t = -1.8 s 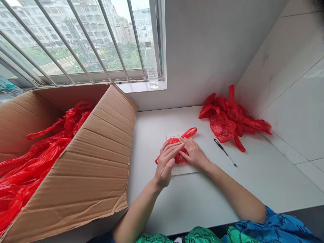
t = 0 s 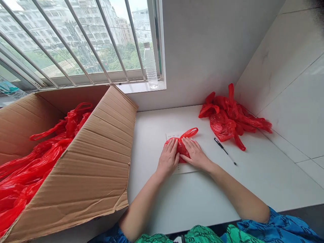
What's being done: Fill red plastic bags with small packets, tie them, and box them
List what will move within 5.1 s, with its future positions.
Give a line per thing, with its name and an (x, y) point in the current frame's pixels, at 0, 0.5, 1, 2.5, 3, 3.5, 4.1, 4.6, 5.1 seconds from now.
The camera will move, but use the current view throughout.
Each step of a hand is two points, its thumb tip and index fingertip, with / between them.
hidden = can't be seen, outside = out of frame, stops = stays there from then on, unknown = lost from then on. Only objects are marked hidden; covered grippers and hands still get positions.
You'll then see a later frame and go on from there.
tied red plastic bag: (181, 148) (183, 150) (164, 219) hidden hidden hidden hidden hidden hidden
tied red plastic bag: (223, 127) (223, 127) (223, 127) (223, 127) (223, 127) (226, 122) (177, 141) (177, 143) (176, 147)
left hand: (178, 153)/(179, 140) (179, 156)/(179, 145) (159, 209)/(158, 207) unknown
right hand: (181, 154)/(182, 139) (183, 158)/(181, 143) (196, 167)/(188, 155) (186, 148)/(182, 149) (221, 123)/(218, 123) (233, 117)/(231, 117) (195, 135)/(191, 133) (187, 142)/(185, 142) (186, 147)/(187, 149)

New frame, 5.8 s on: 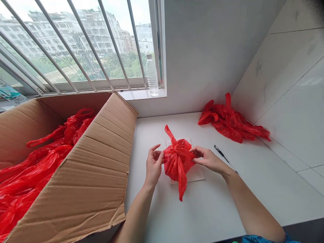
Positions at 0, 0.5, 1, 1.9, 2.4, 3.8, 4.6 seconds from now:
tied red plastic bag: (178, 159) (183, 165) (180, 166) (181, 170) (181, 170) hidden (186, 191)
left hand: (164, 152)/(162, 147) (178, 161)/(175, 146) (182, 168)/(173, 152) (185, 167)/(178, 151) (186, 166)/(178, 151) unknown
right hand: (193, 161)/(189, 157) (186, 153)/(184, 143) (179, 160)/(180, 146) (178, 159)/(177, 147) (178, 159)/(177, 148) unknown

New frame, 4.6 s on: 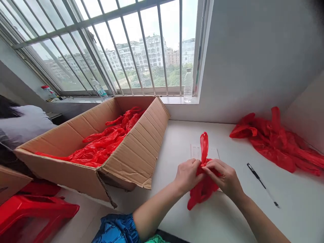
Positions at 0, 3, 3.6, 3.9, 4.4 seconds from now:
tied red plastic bag: (245, 128) (245, 128) (241, 122) (224, 128) (204, 153)
right hand: (207, 168)/(206, 170) (216, 152)/(214, 154) (233, 122)/(236, 123) (232, 123)/(235, 123) (216, 152)/(216, 153)

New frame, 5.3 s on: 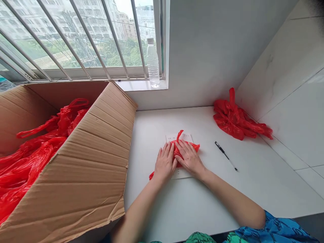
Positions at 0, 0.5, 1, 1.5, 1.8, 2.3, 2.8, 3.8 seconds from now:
tied red plastic bag: (177, 151) (177, 150) (177, 150) (177, 150) (177, 151) (177, 151) (177, 151) (181, 159)

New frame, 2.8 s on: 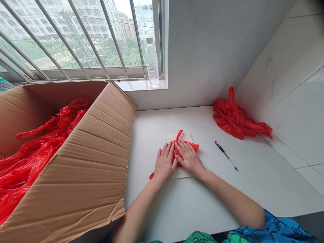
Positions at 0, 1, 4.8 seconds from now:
left hand: (175, 158)/(174, 145) (176, 159)/(176, 151) unknown
right hand: (176, 156)/(175, 143) (186, 152)/(182, 146) (210, 113)/(209, 108)

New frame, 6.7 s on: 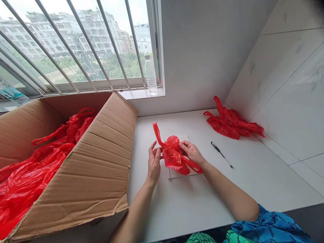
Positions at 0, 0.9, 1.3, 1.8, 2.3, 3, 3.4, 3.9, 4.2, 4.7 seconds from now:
tied red plastic bag: (174, 154) (183, 168) (175, 158) (178, 161) (176, 152) (177, 154) (178, 156) (184, 157) (181, 159) (175, 161)
left hand: (160, 150)/(157, 142) (176, 161)/(175, 150) (163, 152)/(162, 146) (170, 162)/(166, 150) (163, 154)/(161, 147) (165, 155)/(164, 147) (164, 156)/(166, 156) (175, 161)/(178, 149) (177, 160)/(175, 148) (175, 163)/(174, 150)
right hand: (179, 144)/(178, 149) (183, 147)/(183, 149) (187, 148)/(189, 150) (183, 155)/(180, 154) (185, 146)/(183, 144) (185, 154)/(182, 154) (185, 150)/(182, 149) (188, 156)/(182, 147) (187, 146)/(191, 150) (173, 160)/(173, 148)

